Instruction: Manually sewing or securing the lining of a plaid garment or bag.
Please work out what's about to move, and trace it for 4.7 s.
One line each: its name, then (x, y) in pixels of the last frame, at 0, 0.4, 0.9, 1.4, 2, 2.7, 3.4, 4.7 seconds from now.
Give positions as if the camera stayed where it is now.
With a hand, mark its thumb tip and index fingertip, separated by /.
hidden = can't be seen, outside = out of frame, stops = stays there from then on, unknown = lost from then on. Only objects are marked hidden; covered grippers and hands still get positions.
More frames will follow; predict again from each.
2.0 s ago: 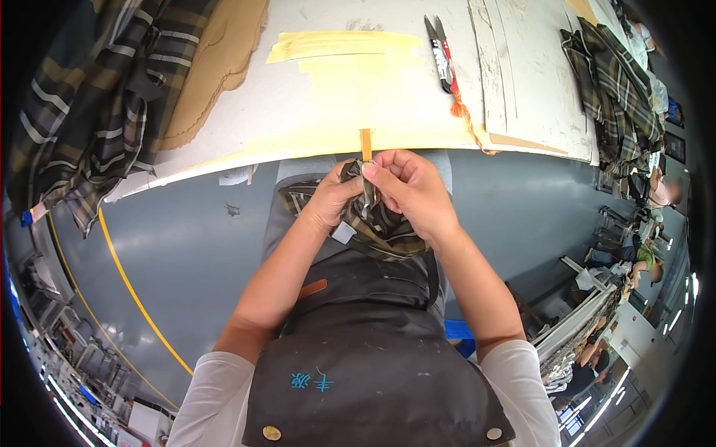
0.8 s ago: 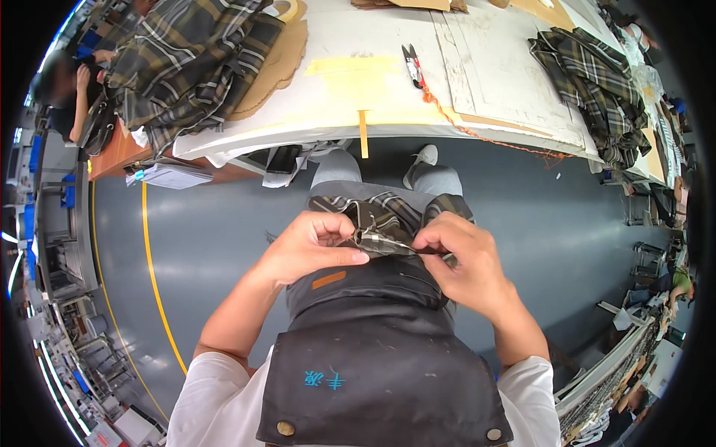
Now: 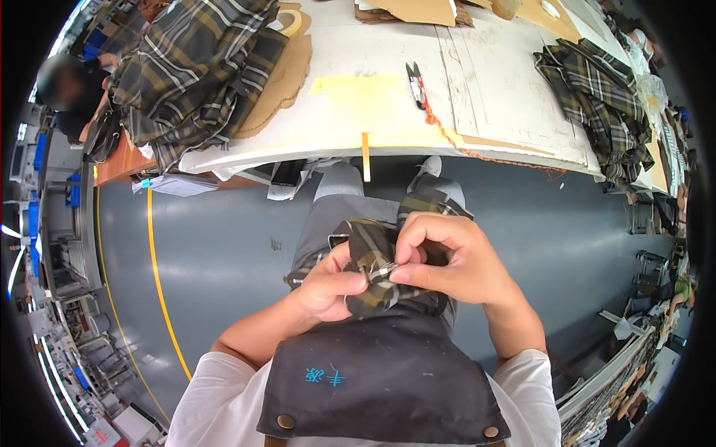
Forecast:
plaid fabric lining with zipper: (378, 257) (379, 256) (371, 212) (388, 222) (383, 239) (467, 260) (409, 243) (428, 234)
left hand: (362, 278)/(395, 248) (378, 247)/(408, 226) (390, 241)/(405, 213) (382, 251)/(397, 223) (374, 263)/(400, 230) (407, 318)/(401, 287) (422, 280)/(432, 237) (430, 208)/(430, 199)
right hand: (398, 278)/(407, 263) (387, 246)/(395, 214) (389, 227)/(392, 192) (419, 230)/(423, 223) (384, 256)/(391, 213) (533, 194)/(537, 176) (505, 319)/(493, 297) (466, 231)/(447, 208)

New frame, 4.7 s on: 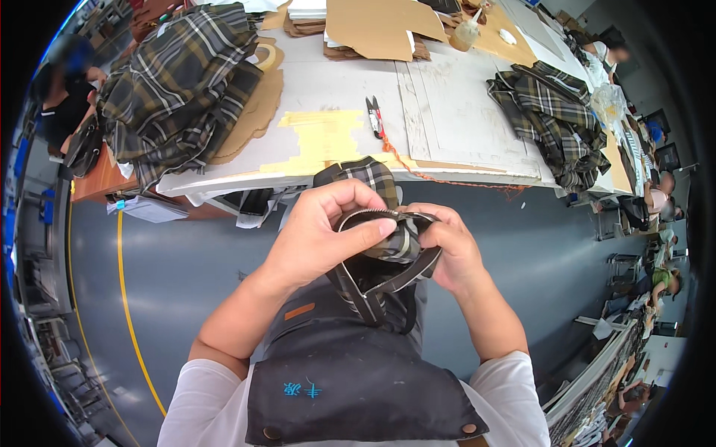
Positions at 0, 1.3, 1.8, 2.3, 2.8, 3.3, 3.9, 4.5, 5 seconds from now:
plaid fabric lining with zipper: (383, 244) (375, 206) (365, 249) (351, 279) (342, 285) (336, 274) (333, 288) (345, 293) (318, 293)
left hand: (382, 218)/(382, 211) (383, 255)/(385, 250) (393, 325)/(378, 308) (333, 267)/(347, 262) (334, 282)/(355, 274) (307, 266)/(336, 270) (305, 276)/(324, 280) (296, 288)/(332, 262) (280, 287)/(330, 263)
right hand: (419, 241)/(399, 221) (415, 214)/(425, 197) (356, 178)/(341, 140) (406, 314)/(398, 237) (368, 272)/(366, 259) (352, 270)/(350, 255) (339, 291)/(335, 279) (355, 270)/(351, 244) (340, 258)/(326, 245)

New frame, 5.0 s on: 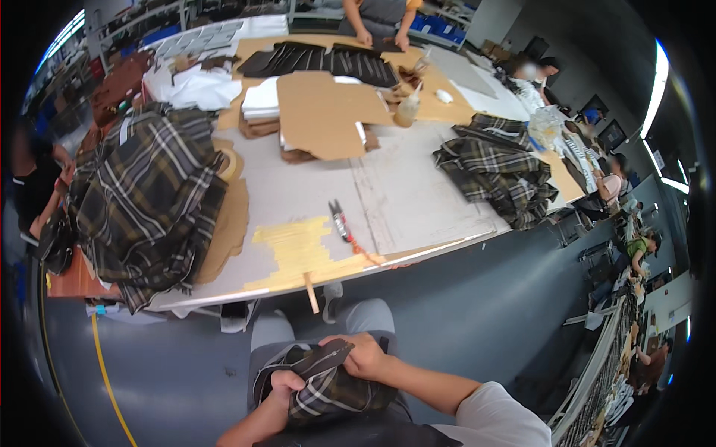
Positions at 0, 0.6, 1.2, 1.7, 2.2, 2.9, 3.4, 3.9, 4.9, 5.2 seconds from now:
plaid fabric lining with zipper: (324, 384) (314, 368) (310, 373) (312, 368) (320, 347) (324, 368) (318, 373) (315, 373) (319, 357) (320, 356)
left hand: (288, 385)/(327, 356) (284, 367)/(322, 347) (281, 376)/(322, 351) (295, 356)/(318, 353) (291, 347)/(301, 345) (308, 371)/(327, 354) (297, 379)/(333, 362) (293, 378)/(331, 361) (303, 345)/(322, 343) (303, 341)/(322, 339)
right hand: (337, 351)/(323, 343) (330, 338)/(328, 330) (322, 342)/(330, 340) (329, 339)/(340, 336) (361, 333)/(377, 330) (339, 346)/(346, 341) (324, 363)/(329, 344) (325, 366)/(319, 349) (331, 336)/(340, 341) (331, 334)/(342, 342)

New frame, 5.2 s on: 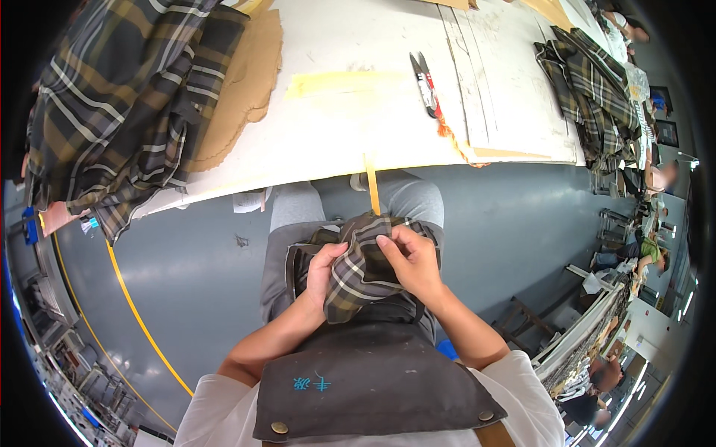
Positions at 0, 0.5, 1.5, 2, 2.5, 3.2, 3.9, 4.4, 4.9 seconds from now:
plaid fabric lining with zipper: (360, 266) (361, 262) (361, 231) (360, 238) (357, 242) (364, 243) (374, 244) (371, 243) (368, 241)
left hand: (341, 242)/(365, 241) (341, 231)/(362, 232) (363, 180)/(365, 180) (377, 204)/(396, 189) (372, 189)/(386, 194) (369, 186)/(381, 181) (367, 184)/(378, 184) (368, 184)/(379, 179) (370, 185)/(375, 177)
right hand: (378, 240)/(390, 250) (388, 212)/(386, 219) (388, 230)/(395, 232) (386, 228)/(398, 234) (380, 223)/(392, 229) (383, 196)/(386, 187) (438, 184)/(446, 177) (383, 196)/(386, 192) (387, 198)/(387, 197)

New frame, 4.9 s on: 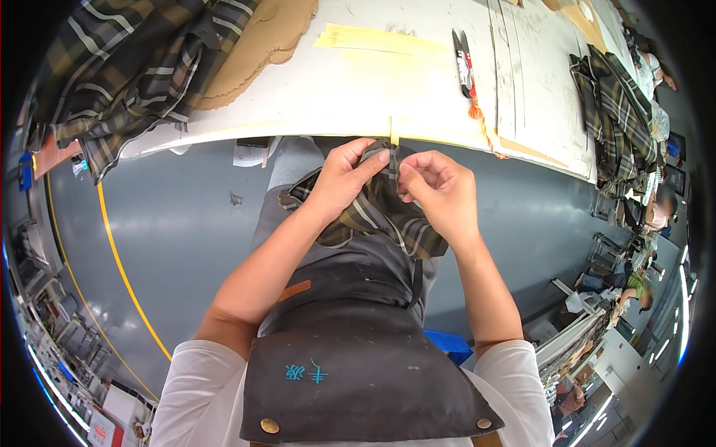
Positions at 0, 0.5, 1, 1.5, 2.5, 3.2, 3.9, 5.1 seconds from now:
left hand: (387, 154)/(392, 147) (373, 166)/(364, 149) (383, 167)/(383, 164) (385, 168)/(384, 165) (385, 157)/(385, 160) (368, 162)/(361, 151) (389, 153)/(397, 145) (388, 153)/(398, 150)
right hand: (404, 170)/(403, 169) (401, 169)/(401, 170) (402, 169)/(402, 167) (402, 160)/(406, 154) (400, 157)/(409, 154) (402, 153)/(406, 159) (403, 153)/(407, 157) (394, 158)/(404, 164)

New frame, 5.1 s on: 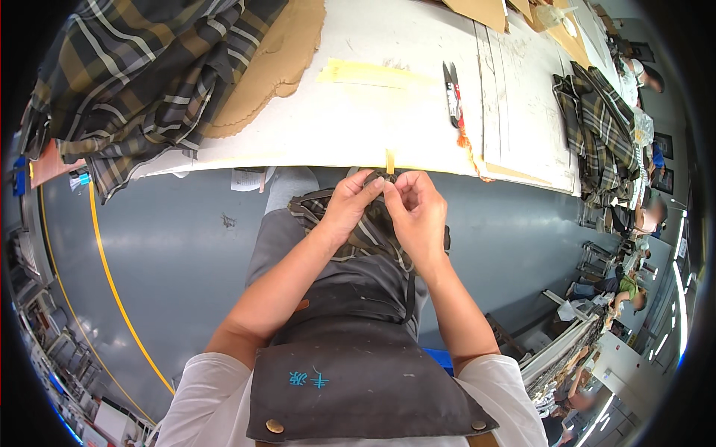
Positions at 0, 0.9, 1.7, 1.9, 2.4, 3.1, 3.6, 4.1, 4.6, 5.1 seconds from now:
plaid fabric lining with zipper: (374, 229) (375, 229) (374, 226) (374, 227) (375, 227) (369, 253) (427, 312) (464, 315) (413, 307) (399, 322)
right hand: (387, 185)/(396, 190) (402, 176)/(398, 186) (396, 175)/(396, 182) (393, 179)/(396, 184) (389, 171)/(391, 177) (386, 257)/(402, 256) (457, 327)/(471, 324) (499, 340)/(513, 340) (483, 318)/(488, 319) (428, 350)/(444, 335)

